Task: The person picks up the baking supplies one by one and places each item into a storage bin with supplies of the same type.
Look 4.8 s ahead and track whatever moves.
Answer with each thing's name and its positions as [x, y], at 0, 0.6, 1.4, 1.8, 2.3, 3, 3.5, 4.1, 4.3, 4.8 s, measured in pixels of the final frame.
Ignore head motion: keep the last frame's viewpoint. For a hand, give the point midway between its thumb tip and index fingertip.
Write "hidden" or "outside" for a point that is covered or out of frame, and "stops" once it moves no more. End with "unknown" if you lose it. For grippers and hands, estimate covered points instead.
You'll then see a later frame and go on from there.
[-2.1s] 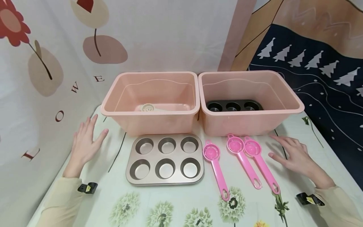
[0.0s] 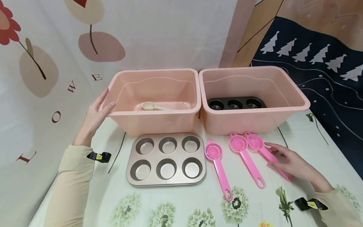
pink egg separator: [267, 154] [268, 148] [257, 143] [247, 142] [237, 142] [221, 144] [207, 144] [193, 145] [189, 146] [182, 142]
right hand: [263, 154] [267, 151] [258, 146] [247, 144] [237, 145] [221, 145] [207, 146] [192, 146] [188, 147] [181, 144]

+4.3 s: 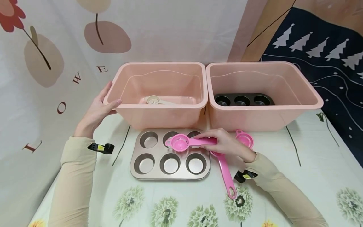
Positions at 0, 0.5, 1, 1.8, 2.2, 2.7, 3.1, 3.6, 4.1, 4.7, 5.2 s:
pink egg separator: [194, 142] [186, 138] [179, 130] [163, 116] [157, 107] [155, 98] [156, 94] [160, 92] [162, 94] [173, 103] [173, 103]
right hand: [193, 143] [186, 140] [181, 131] [166, 117] [161, 107] [158, 99] [158, 94] [161, 93] [163, 94] [165, 93] [175, 96]

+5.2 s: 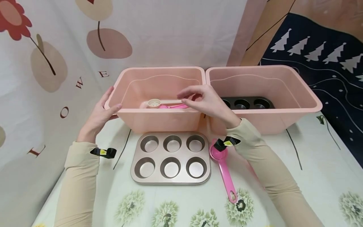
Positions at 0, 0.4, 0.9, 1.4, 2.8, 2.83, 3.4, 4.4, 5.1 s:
pink egg separator: [251, 170] [251, 170] [251, 170] [251, 170] [251, 170] [251, 170] [251, 170] [256, 160] [253, 153]
right hand: [175, 99] [187, 106] [214, 116] [227, 124] [248, 148] [249, 148] [252, 154] stops

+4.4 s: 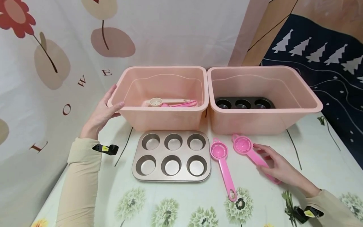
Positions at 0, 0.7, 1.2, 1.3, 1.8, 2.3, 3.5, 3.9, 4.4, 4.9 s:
pink egg separator: [255, 158] [254, 151] [250, 144] [248, 143] [240, 140] [228, 136] [198, 124] [189, 114] [174, 100] [164, 99]
right hand: [251, 156] [251, 154] [249, 148] [248, 147] [239, 143] [228, 140] [199, 127] [190, 116] [176, 102] [164, 100]

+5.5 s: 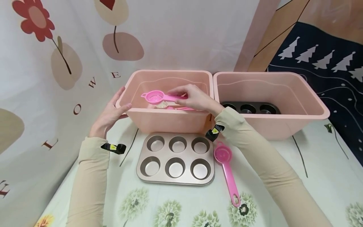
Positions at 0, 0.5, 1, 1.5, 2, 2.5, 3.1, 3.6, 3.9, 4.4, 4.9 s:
pink egg separator: [167, 97] [175, 109] hidden hidden hidden hidden hidden hidden hidden hidden hidden
pink egg separator: [229, 173] [229, 173] [229, 173] [229, 173] [229, 173] [229, 173] [229, 173] [229, 173] [227, 170] [224, 163] [227, 161]
right hand: [166, 98] [168, 100] [177, 101] [191, 110] [207, 124] [214, 137] [227, 152] [229, 165] [225, 169] [219, 168] [221, 165]

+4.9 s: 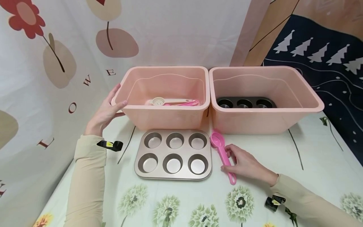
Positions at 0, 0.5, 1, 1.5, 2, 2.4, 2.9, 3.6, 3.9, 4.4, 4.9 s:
pink egg separator: [223, 156] [225, 143] [224, 140] [217, 136] [209, 132] [204, 129] [195, 125] [184, 107] [180, 101] [171, 90] [166, 93]
right hand: [218, 160] [225, 149] [224, 144] [217, 140] [210, 136] [205, 133] [195, 128] [187, 111] [183, 104] [175, 94] [167, 95]

